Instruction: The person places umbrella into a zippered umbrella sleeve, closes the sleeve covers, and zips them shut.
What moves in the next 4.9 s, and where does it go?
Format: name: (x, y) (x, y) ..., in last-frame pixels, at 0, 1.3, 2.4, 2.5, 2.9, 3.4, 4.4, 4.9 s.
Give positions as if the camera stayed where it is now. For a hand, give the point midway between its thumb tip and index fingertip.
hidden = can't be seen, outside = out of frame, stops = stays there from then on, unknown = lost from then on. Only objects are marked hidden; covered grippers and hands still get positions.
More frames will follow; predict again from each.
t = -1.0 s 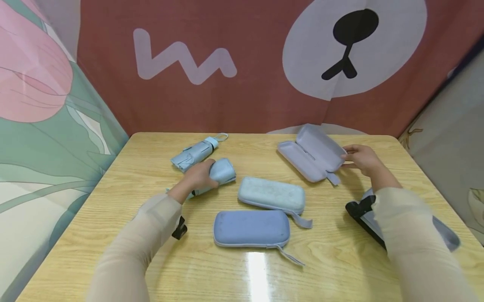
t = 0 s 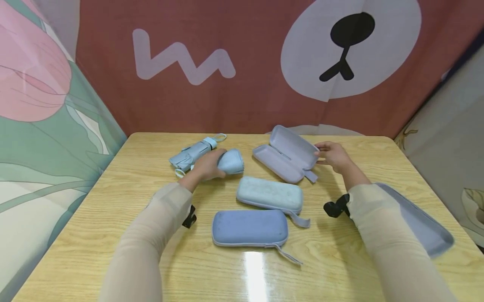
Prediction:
light blue folded umbrella: (217, 166) (236, 157) (251, 163) stops
pink zippered umbrella case: (286, 155) (274, 155) (266, 153) (266, 153) (263, 153) (261, 153) (259, 155) (258, 157)
left hand: (227, 162) (243, 156) (260, 162) (262, 163) (264, 164) (264, 165) (245, 158) (237, 157)
right hand: (317, 149) (300, 145) (289, 142) (289, 142) (285, 141) (284, 138) (286, 147) (285, 152)

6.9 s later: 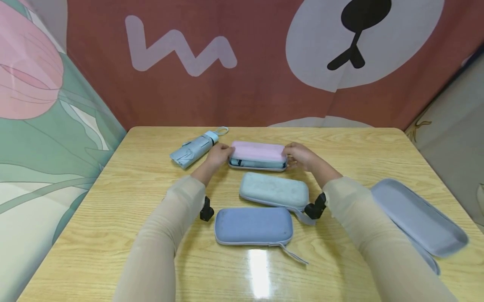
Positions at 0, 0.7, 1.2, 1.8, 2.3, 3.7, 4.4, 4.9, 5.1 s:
pink zippered umbrella case: (258, 155) (258, 158) (252, 164) (248, 169) (247, 169) (245, 170) (245, 165) stops
left hand: (233, 148) (234, 158) (240, 153) (243, 158) (240, 159) (227, 161) (217, 160) (214, 164) (214, 167)
right hand: (284, 151) (280, 155) (273, 153) (267, 155) (266, 155) stops

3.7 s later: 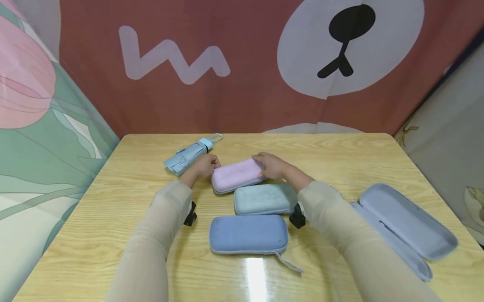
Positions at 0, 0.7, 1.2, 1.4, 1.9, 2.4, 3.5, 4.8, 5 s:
pink zippered umbrella case: (239, 175) (239, 170) (239, 171) (240, 170) (241, 168) (243, 165) (245, 162) stops
left hand: (221, 167) (211, 166) (208, 170) (208, 173) (207, 176) (208, 172) (219, 169) (224, 160) (227, 165)

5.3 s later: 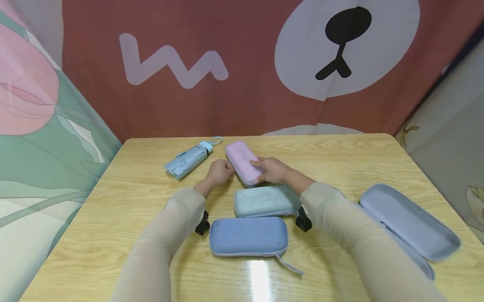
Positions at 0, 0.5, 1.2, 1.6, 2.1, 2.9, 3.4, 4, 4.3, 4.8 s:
pink zippered umbrella case: (245, 164) (246, 163) (245, 164) (245, 163) (244, 163) (243, 165) (242, 173) (239, 178) (235, 181) (226, 186)
left hand: (233, 172) (232, 164) (233, 163) (231, 168) (225, 182) (218, 178) (216, 173) (210, 183) (206, 192) (199, 203)
right hand: (254, 171) (253, 174) (249, 173) (249, 173) (249, 171) (239, 173) (246, 170) (250, 172) (247, 175) (238, 179)

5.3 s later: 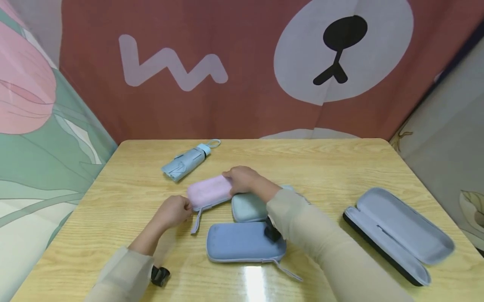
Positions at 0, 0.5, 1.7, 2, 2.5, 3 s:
left hand: (189, 214) (191, 219) (189, 201) (191, 191) (191, 176) (191, 169)
right hand: (227, 185) (224, 187) (270, 187) (291, 189) (327, 189) (356, 190)

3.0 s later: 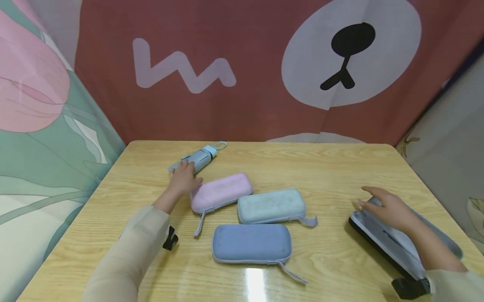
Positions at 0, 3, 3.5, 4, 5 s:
gray-blue folded umbrella with light blue handle: (194, 163) (198, 165) (204, 166) (210, 167) (218, 168)
black umbrella case with gray lining: (404, 241) hidden (365, 213) (349, 201) (318, 178)
left hand: (199, 170) (194, 167) (203, 167) (209, 168) (217, 169)

